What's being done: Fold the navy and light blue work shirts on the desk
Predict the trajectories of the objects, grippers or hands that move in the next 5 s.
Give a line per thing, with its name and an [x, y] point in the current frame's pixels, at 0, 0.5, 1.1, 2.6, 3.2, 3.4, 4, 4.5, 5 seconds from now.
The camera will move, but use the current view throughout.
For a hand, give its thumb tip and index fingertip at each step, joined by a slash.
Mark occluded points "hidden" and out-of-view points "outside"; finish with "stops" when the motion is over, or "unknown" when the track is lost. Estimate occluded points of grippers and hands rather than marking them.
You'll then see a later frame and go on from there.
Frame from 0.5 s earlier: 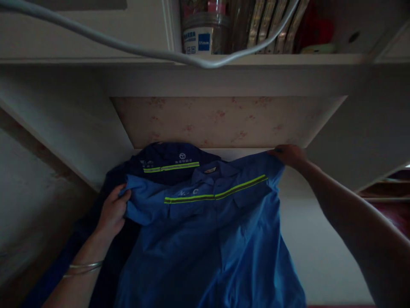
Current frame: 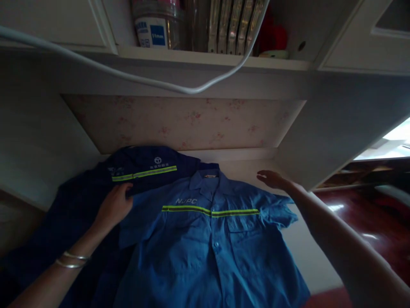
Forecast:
light blue short-sleeved work shirt: [217, 252] [212, 233] [207, 220] [207, 233] [208, 232] [208, 232] [208, 234] [209, 232] [208, 226]
right hand: [254, 174]/[256, 174] [230, 178]/[230, 178] [240, 167]/[239, 163] [267, 189]/[267, 186] [267, 189]/[268, 186] [266, 189]/[268, 186] [266, 189]/[268, 186] [258, 185]/[256, 180] [254, 173]/[255, 168]

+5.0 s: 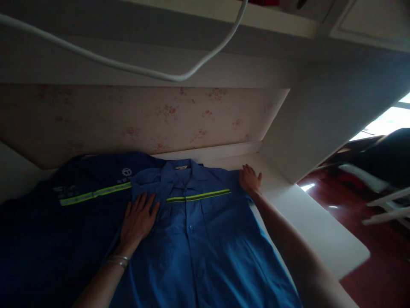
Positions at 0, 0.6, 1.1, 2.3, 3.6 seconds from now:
light blue short-sleeved work shirt: [194, 242] [196, 237] [196, 242] [195, 252] [195, 252]
right hand: [242, 171]/[241, 166] [251, 175]/[252, 175] [230, 165]/[232, 163] [228, 217]/[221, 206] [217, 206]/[219, 210]

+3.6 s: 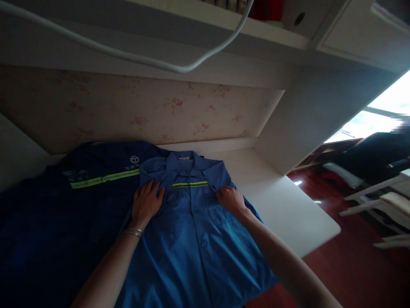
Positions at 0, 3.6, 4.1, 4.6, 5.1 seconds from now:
light blue short-sleeved work shirt: [199, 229] [206, 270] [211, 266] [217, 263] [214, 236]
right hand: [218, 192]/[219, 195] outside unknown

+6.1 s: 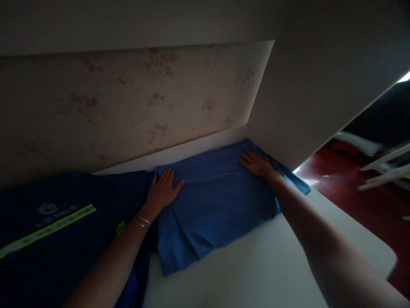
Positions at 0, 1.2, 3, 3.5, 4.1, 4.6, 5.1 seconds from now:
light blue short-sleeved work shirt: [215, 201] [236, 200] stops
navy short-sleeved work shirt: [54, 252] hidden outside outside [122, 304] outside outside
right hand: [240, 161]/[240, 153] [72, 284]/[106, 239] unknown

